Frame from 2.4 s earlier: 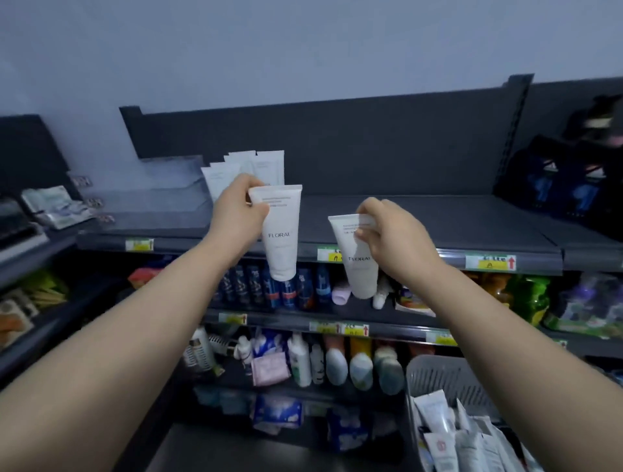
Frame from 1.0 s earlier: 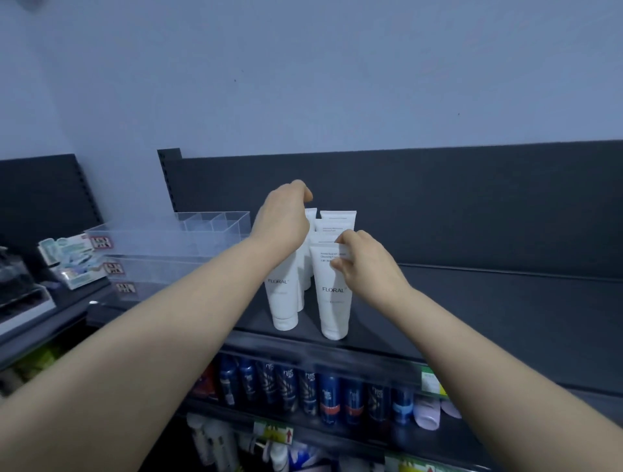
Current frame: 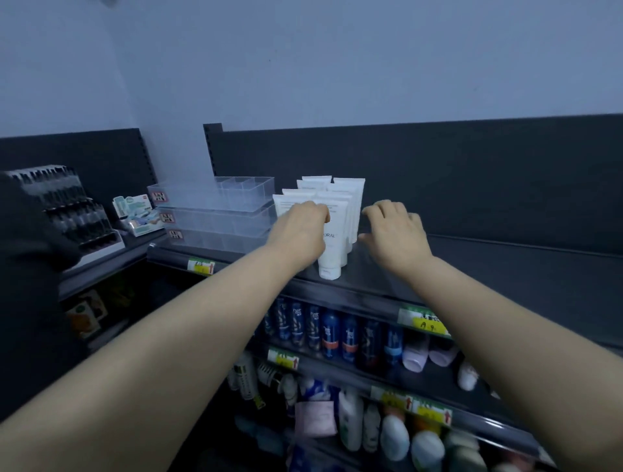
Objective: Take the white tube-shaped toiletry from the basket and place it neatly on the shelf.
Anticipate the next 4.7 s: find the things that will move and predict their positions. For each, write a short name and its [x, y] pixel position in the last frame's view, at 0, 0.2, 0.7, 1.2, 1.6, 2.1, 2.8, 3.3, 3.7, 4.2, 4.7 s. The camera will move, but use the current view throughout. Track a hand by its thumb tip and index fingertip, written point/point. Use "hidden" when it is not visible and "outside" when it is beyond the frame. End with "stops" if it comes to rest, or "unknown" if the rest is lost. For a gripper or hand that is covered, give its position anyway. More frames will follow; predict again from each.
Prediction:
white tube with green leaf print: hidden hidden outside outside outside outside outside outside outside outside [439, 374]
left hand: [310, 229]/[323, 214] [335, 278]/[345, 263] outside/[526, 469] outside outside outside outside outside outside outside [408, 325]/[427, 317]
right hand: [361, 232]/[367, 209] [400, 282]/[407, 256] outside outside outside outside outside outside outside outside [600, 381]/[587, 355]

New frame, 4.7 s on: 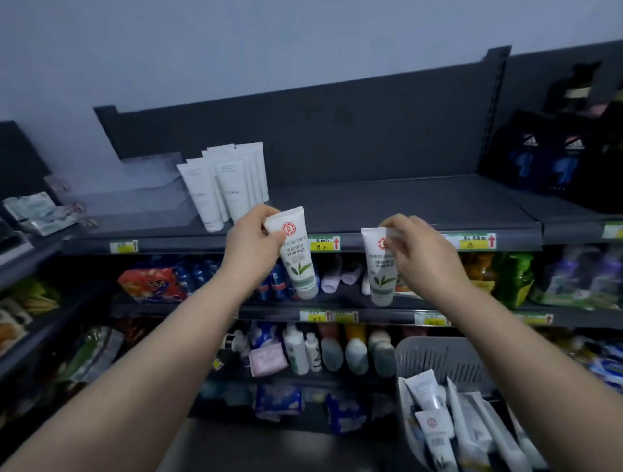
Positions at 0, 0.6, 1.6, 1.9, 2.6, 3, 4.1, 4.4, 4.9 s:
white tube with green leaf print: [296, 253] [288, 177] [295, 175] [293, 175] [293, 159] [293, 151] stops
white tube with green leaf print: [382, 266] [336, 191] [317, 176] [309, 178] [289, 176] [287, 180] stops
left hand: [280, 232]/[286, 221] [273, 156]/[279, 144] [281, 153]/[288, 149] [276, 148]/[281, 130] [249, 138]/[261, 130] [254, 140]/[266, 132] [354, 254]/[361, 246] [410, 291]/[417, 285] [452, 364]/[451, 371]
right hand: [386, 235]/[382, 223] [344, 164]/[341, 159] [321, 153]/[320, 151] [312, 155]/[310, 153] [291, 156]/[292, 151] [286, 155]/[289, 145] [403, 273]/[404, 260] [471, 315]/[468, 300] [531, 380]/[514, 363]

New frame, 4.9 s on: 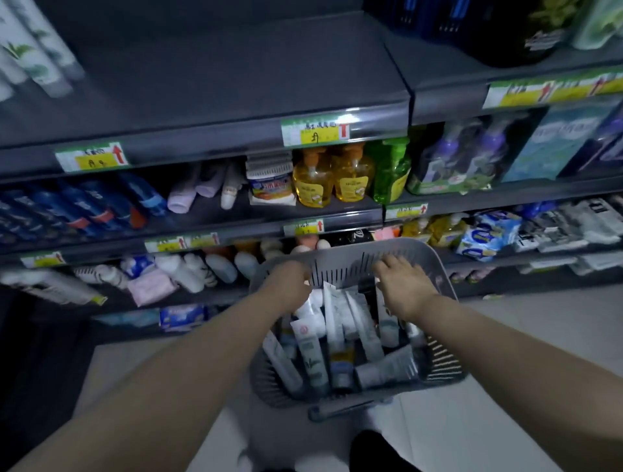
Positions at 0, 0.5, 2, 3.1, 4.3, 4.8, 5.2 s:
white tube with green leaf print: [333, 314] [333, 314] [338, 315] outside outside outside outside
white tube with green aloe print: [365, 326] [365, 329] [385, 300] [54, 186] outside [3, 41] [3, 41]
left hand: [306, 284]/[305, 291] [310, 321]/[307, 316] [346, 305]/[334, 291] outside outside outside outside
right hand: [386, 284]/[375, 267] [356, 322]/[359, 302] [380, 275]/[389, 278] outside outside outside [26, 44]/[22, 10]

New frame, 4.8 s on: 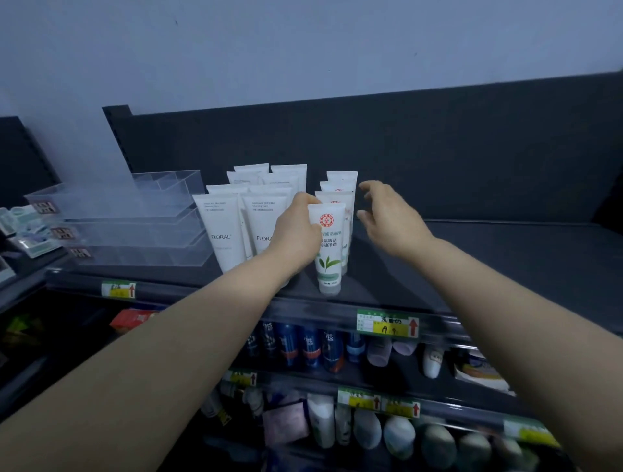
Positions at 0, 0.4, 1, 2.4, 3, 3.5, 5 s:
white tube with green leaf print: [329, 247] [335, 249] [361, 269] stops
left hand: [312, 225]/[320, 205] [312, 231]/[320, 186] [446, 414]/[411, 374] outside outside outside outside
right hand: [360, 209]/[363, 184] [385, 243]/[384, 221] [503, 425]/[495, 386] outside outside outside outside

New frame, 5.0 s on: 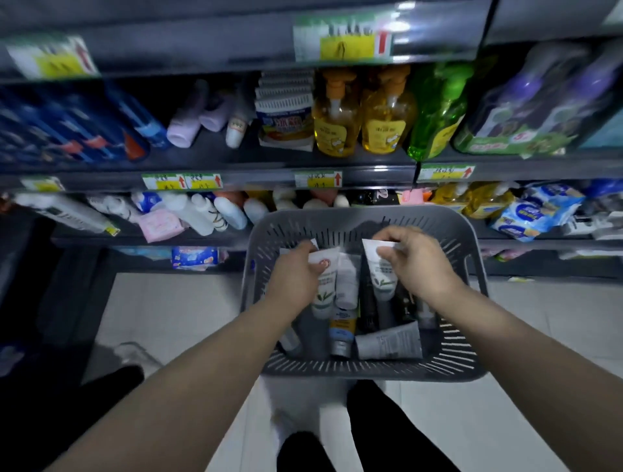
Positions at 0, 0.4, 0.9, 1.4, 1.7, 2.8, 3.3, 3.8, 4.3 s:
white tube with green leaf print: [324, 281] [225, 228] outside outside outside outside stops
white tube with green leaf print: [382, 269] [306, 261] outside outside outside outside outside stops
left hand: [323, 258]/[316, 257] [185, 211]/[179, 210] outside outside outside outside outside [224, 188]/[230, 158] [290, 259]/[280, 270]
right hand: [380, 250]/[373, 243] [308, 211]/[301, 199] outside outside outside outside outside [337, 197]/[323, 164] [424, 263]/[418, 235]

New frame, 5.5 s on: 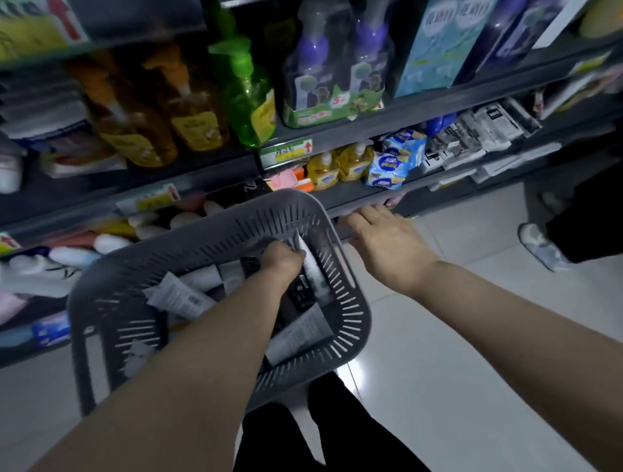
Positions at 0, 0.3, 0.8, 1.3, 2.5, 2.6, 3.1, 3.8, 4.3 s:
white tube with green leaf print: [312, 269] [315, 273] [244, 281] [79, 327] outside outside hidden hidden hidden
white tube with green leaf print: [165, 382] [165, 382] [165, 382] [165, 382] [133, 324] [95, 323] hidden hidden hidden
left hand: [305, 251]/[298, 261] [306, 239]/[301, 251] [229, 252]/[224, 261] [24, 288]/[42, 298] outside outside unknown
right hand: [361, 241]/[345, 223] [355, 241]/[344, 225] [292, 251]/[266, 239] [225, 299]/[206, 287] [105, 297]/[99, 292] [53, 292]/[42, 286] unknown

